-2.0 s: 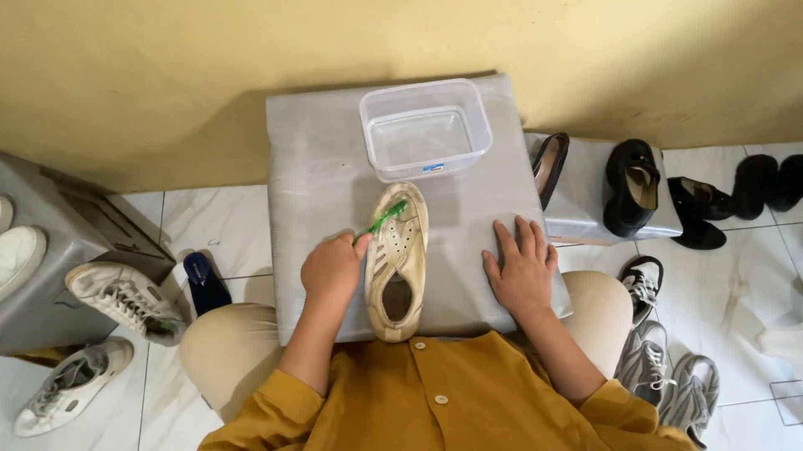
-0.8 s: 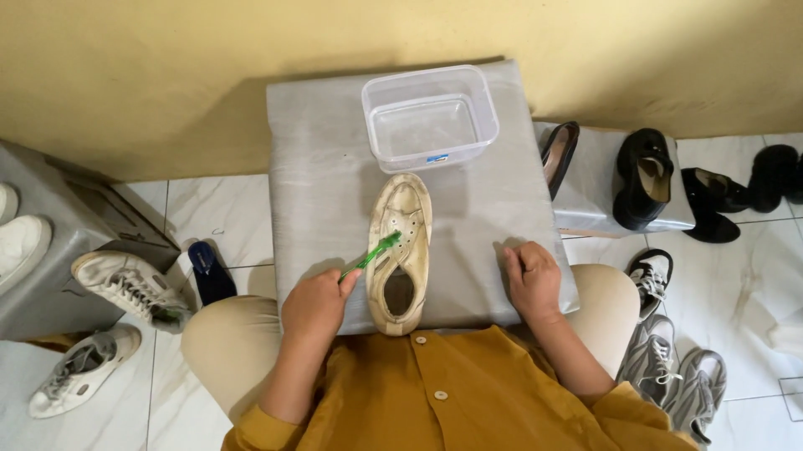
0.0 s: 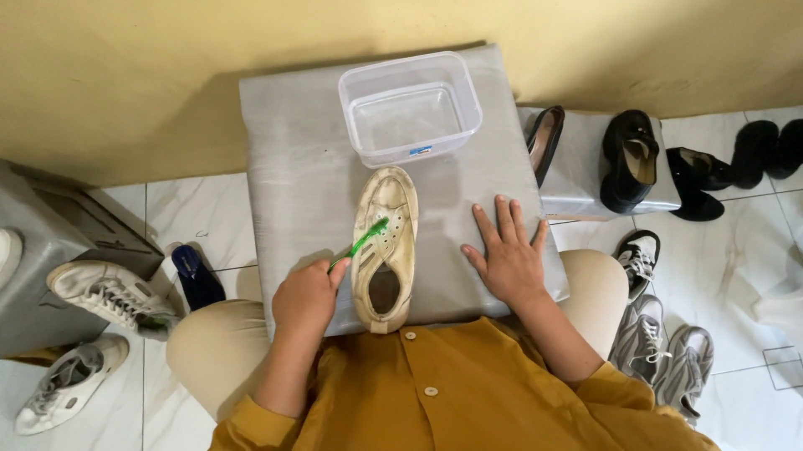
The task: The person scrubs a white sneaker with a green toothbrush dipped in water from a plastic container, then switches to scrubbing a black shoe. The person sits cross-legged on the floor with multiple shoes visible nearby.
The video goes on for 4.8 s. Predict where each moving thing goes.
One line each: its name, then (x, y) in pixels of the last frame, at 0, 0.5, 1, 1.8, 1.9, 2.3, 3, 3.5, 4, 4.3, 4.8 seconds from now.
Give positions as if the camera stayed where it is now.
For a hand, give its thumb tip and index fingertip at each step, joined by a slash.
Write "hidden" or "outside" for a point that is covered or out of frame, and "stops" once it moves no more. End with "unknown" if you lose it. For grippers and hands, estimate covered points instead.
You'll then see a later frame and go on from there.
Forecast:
green toothbrush: (359, 244) (370, 206) (364, 209) (364, 224) (371, 207) (366, 241) (361, 214) (353, 247) (355, 239) (352, 252) (352, 244)
left hand: (348, 261)/(332, 284) (365, 221)/(350, 242) (354, 221)/(340, 248) (352, 235)/(335, 258) (363, 221)/(344, 241) (356, 259)/(337, 280) (349, 229)/(335, 250) (340, 264)/(324, 287) stops

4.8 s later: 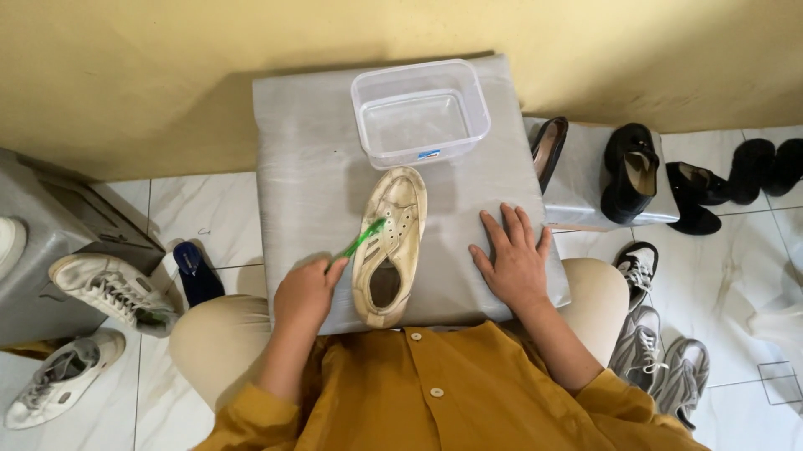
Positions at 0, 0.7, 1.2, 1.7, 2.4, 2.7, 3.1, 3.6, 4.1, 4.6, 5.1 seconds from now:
green toothbrush: (358, 242) (364, 226) (365, 226) (366, 252) (372, 237) (372, 235) (375, 240) (378, 213) (382, 227) (373, 247) (383, 226)
left hand: (348, 257)/(332, 282) (354, 238)/(339, 265) (355, 244)/(338, 263) (356, 266)/(340, 288) (360, 251)/(346, 271) (359, 248)/(345, 268) (362, 254)/(346, 272) (367, 225)/(350, 243) (372, 239)/(355, 257) (359, 260)/(341, 277) (375, 242)/(356, 261)

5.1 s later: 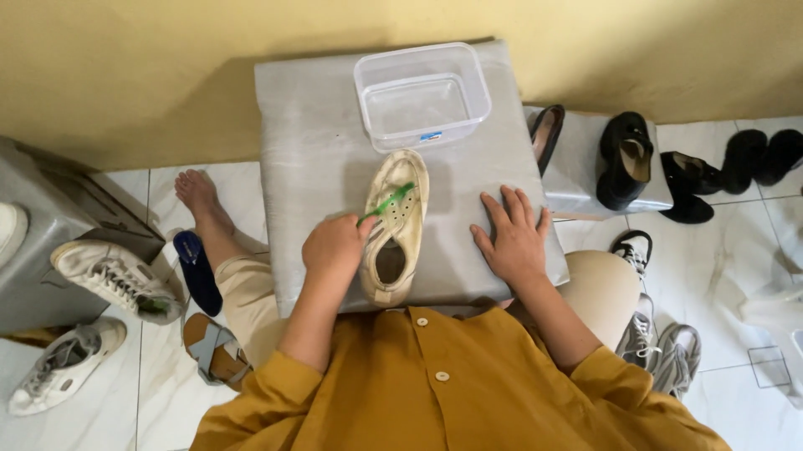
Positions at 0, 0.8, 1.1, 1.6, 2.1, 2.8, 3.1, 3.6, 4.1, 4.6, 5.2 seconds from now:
green toothbrush: (384, 205) (381, 214) (384, 189) (384, 201) (394, 222) (391, 198) (390, 211) (384, 235) (385, 206) (374, 252) (388, 238)
left hand: (377, 220)/(357, 240) (370, 228)/(348, 252) (373, 205)/(353, 220) (372, 216)/(352, 238) (383, 234)/(359, 257) (376, 215)/(351, 232) (377, 221)/(351, 239) (371, 245)/(345, 261) (374, 218)/(354, 237) (360, 272)/(345, 296) (368, 265)/(364, 279)
right hand: (473, 227)/(484, 196) (476, 223)/(488, 194) (476, 224)/(487, 191) (477, 222)/(489, 193) (479, 224)/(491, 193) (481, 223)/(493, 194) (480, 226)/(492, 195) (482, 225)/(493, 195) (482, 225)/(493, 195) (481, 224)/(492, 195) (462, 255)/(456, 242)

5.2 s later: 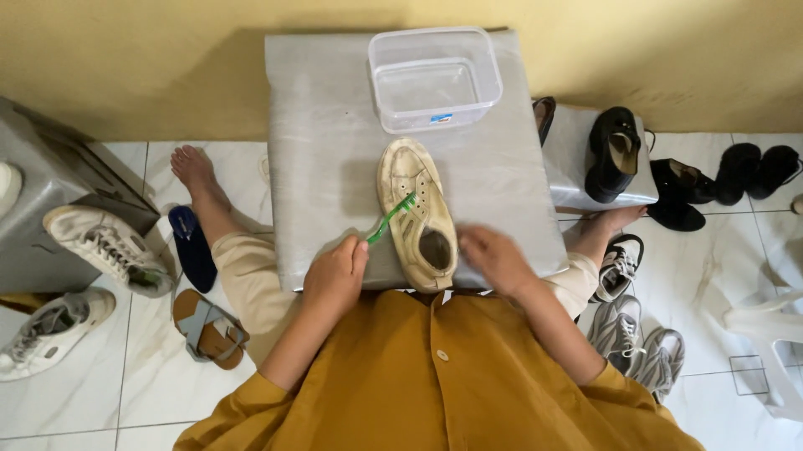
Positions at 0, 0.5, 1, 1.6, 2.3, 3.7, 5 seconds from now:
green toothbrush: (388, 219) (404, 211) (401, 219) (392, 237) (404, 192) (394, 192) (396, 207)
left hand: (366, 243)/(361, 258) (387, 224)/(378, 231) (371, 230)/(364, 240) (362, 243)/(363, 247) (380, 205)/(371, 212) (380, 207)/(369, 215) (377, 224)/(368, 242)
right hand: (459, 241)/(454, 229) (434, 265)/(430, 244) (524, 204)/(487, 193) (519, 206)/(486, 190) stops

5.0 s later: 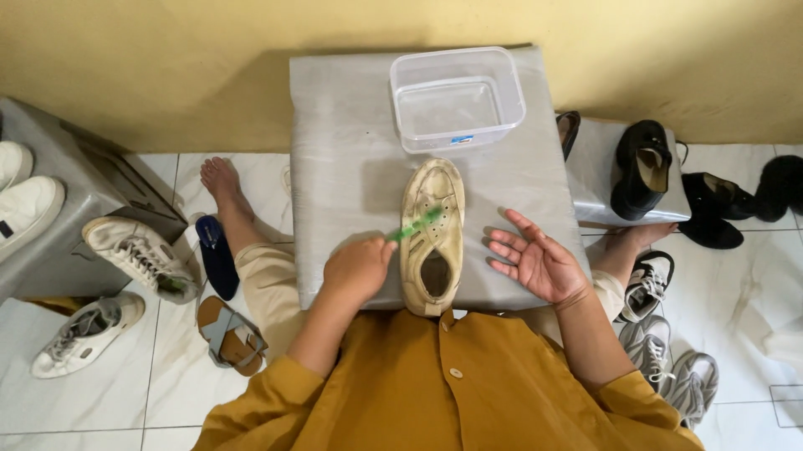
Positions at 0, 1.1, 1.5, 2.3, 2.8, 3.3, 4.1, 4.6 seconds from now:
green toothbrush: (413, 228) (415, 251) (403, 223) (410, 215) (393, 267) (409, 218) (400, 221) (398, 218)
left hand: (394, 245)/(384, 262) (390, 263)/(376, 281) (385, 240)/(373, 260) (393, 233)/(382, 250) (369, 281)/(357, 301) (391, 237)/(378, 253) (385, 239)/(372, 259) (381, 235)/(368, 253)

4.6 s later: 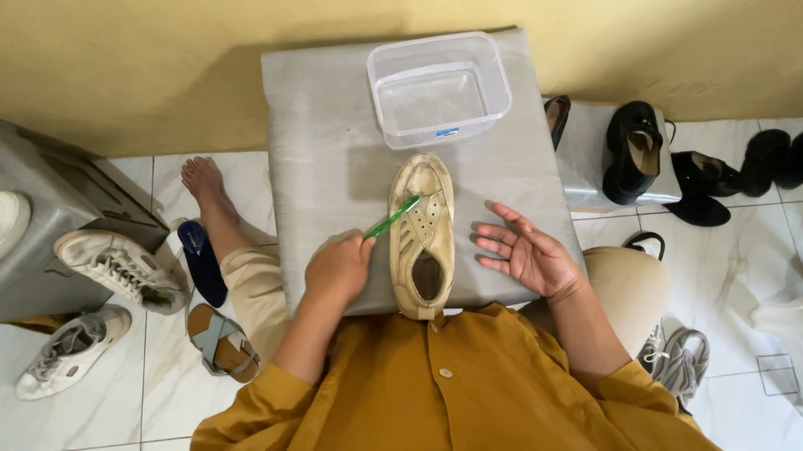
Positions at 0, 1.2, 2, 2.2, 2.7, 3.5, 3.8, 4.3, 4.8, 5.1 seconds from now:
green toothbrush: (390, 219) (434, 211) (468, 95) (448, 95) (437, 99) (452, 78) (436, 102) (498, 76) (480, 148) (458, 184)
left hand: (374, 238)/(362, 257) (413, 248)/(425, 263) (317, 207)/(314, 215) (310, 197)/(294, 188) (305, 159)/(278, 154) (294, 123)/(279, 155) (290, 121)/(280, 151) (293, 123)/(279, 150) (291, 125)/(276, 149) (292, 126)/(275, 144)
right hand: (524, 225)/(492, 207) (475, 232)/(456, 225) (490, 116)/(485, 101) (476, 98)/(466, 94) (464, 102)/(458, 96) (479, 82)/(475, 81) (458, 97)/(452, 101) (525, 105)/(518, 91) (497, 167)/(492, 151) (481, 197)/(471, 190)

